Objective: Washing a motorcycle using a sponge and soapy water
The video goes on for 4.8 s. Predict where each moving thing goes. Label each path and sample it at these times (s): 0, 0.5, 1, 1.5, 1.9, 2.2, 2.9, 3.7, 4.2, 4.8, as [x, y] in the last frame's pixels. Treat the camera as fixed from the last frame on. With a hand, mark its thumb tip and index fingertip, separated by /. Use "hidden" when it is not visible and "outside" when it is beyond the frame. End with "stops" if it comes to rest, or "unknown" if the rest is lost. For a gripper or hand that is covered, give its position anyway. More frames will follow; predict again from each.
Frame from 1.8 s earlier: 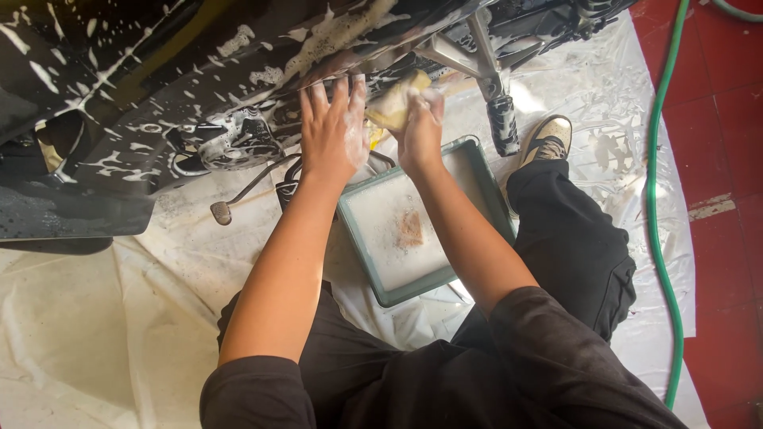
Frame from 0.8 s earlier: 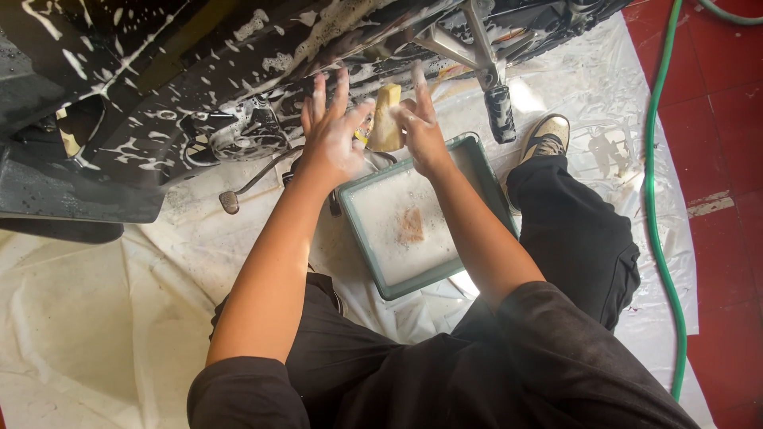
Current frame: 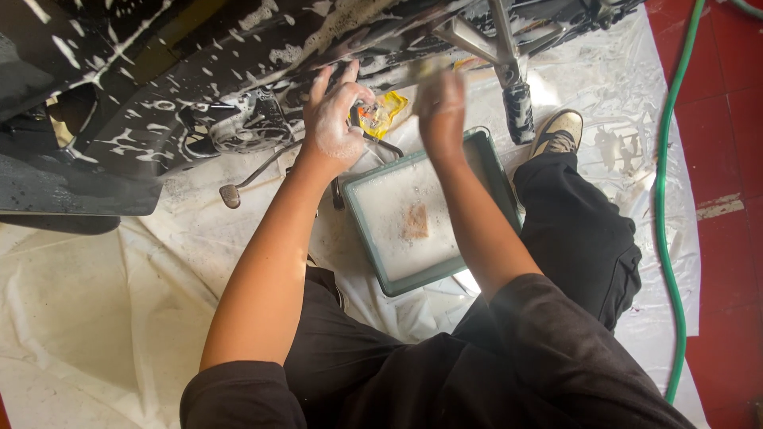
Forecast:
yellow sponge: [429, 76] [440, 86] [412, 103] [444, 162] [447, 194] [451, 206] [424, 217] [426, 225] [465, 116] outside
left hand: [346, 127]/[366, 106] [347, 125]/[367, 109] [364, 129]/[370, 113] [388, 180]/[392, 161] [411, 225]/[415, 208] [401, 228]/[400, 210] [406, 243]/[406, 235] [412, 235]/[412, 227] [395, 100]/[394, 106] outside
right hand: [427, 88]/[432, 71] [442, 88]/[449, 68] [419, 101]/[420, 85] [450, 159]/[451, 150] [457, 191]/[458, 182] [454, 205]/[456, 195] [439, 220]/[437, 209] [433, 219]/[429, 215] [484, 115]/[487, 90] outside

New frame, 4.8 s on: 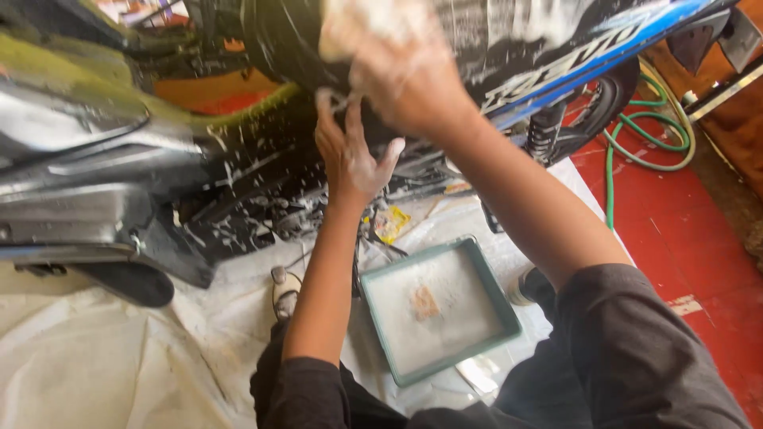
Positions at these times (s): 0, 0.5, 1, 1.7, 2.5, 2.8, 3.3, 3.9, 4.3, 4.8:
yellow sponge: [364, 24] outside outside [454, 32] [532, 81] [456, 105] [425, 114] [360, 128] [325, 145] [443, 123]
left hand: [403, 136]/[356, 94] [406, 141]/[341, 85] [373, 117]/[286, 76] [387, 117]/[331, 81] [450, 156]/[409, 107] [445, 157]/[391, 111] [430, 163]/[374, 117] [372, 159]/[303, 123] [345, 149]/[299, 128] [367, 163]/[297, 127]
right hand: [361, 66]/[329, 27] outside outside/[383, 22] [434, 52]/[440, 30] [500, 102]/[509, 87] [440, 108]/[429, 102] [419, 112]/[407, 107] [365, 134]/[351, 126] [326, 159]/[317, 152] [438, 127]/[435, 131]

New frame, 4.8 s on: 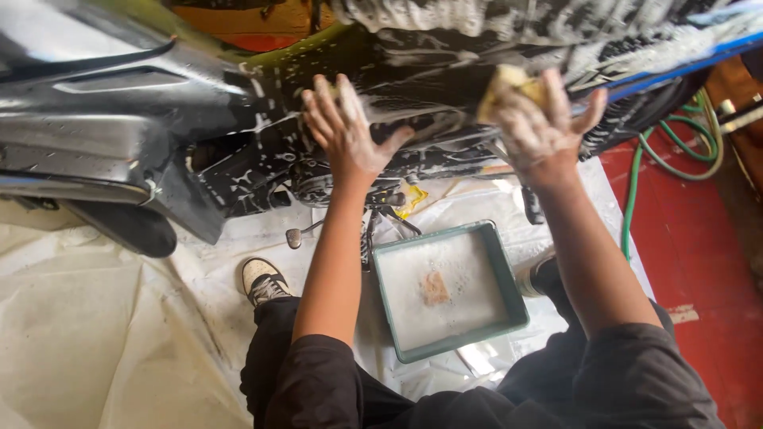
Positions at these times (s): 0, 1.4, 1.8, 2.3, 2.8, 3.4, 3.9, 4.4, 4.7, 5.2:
yellow sponge: [509, 95] [641, 66] [632, 75] [586, 87] [552, 96] [519, 116] [565, 108] [454, 143] [501, 132] [463, 139]
left hand: [412, 128]/[341, 78] [438, 181]/[428, 128] [435, 173]/[438, 125] [433, 175]/[435, 124] [422, 177]/[440, 133] [428, 164]/[429, 141] [433, 169]/[437, 138] [428, 183]/[430, 146] [431, 179]/[429, 145] [424, 159]/[422, 142]
right hand: [499, 100]/[502, 103] [542, 90]/[622, 51] [554, 82]/[606, 57] [517, 106]/[589, 72] [492, 116]/[542, 94] [518, 104]/[537, 105] [542, 125]/[576, 105] [459, 148]/[473, 131] [497, 134]/[511, 120] [469, 144]/[482, 128]

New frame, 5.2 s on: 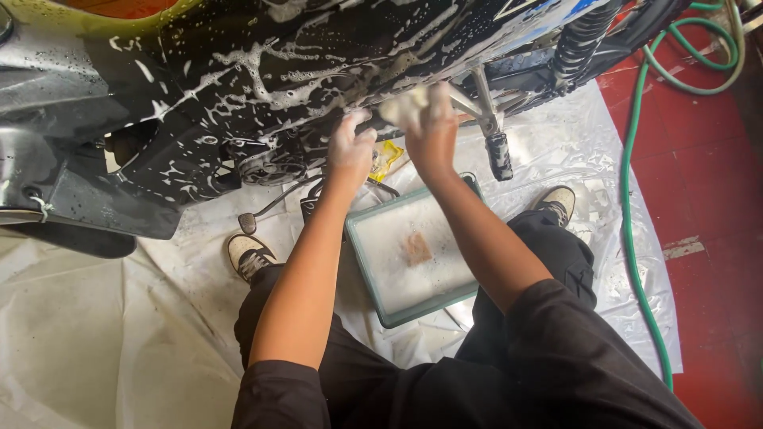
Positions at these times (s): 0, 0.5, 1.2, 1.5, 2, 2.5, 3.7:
yellow sponge: [408, 107] [458, 96] [466, 31] [441, 37] [379, 91] [375, 91] [426, 192]
left hand: [370, 136]/[367, 115] [370, 112]/[377, 114] [375, 124]/[365, 92] [352, 138]/[339, 82] [340, 143]/[308, 75] [362, 151]/[326, 86] [410, 224]/[404, 184]
right hand: [417, 112]/[427, 92] [451, 85]/[474, 80] [450, 22]/[481, 10] [420, 8]/[424, 3] [378, 57]/[369, 53] [359, 79]/[338, 58] [421, 206]/[433, 168]

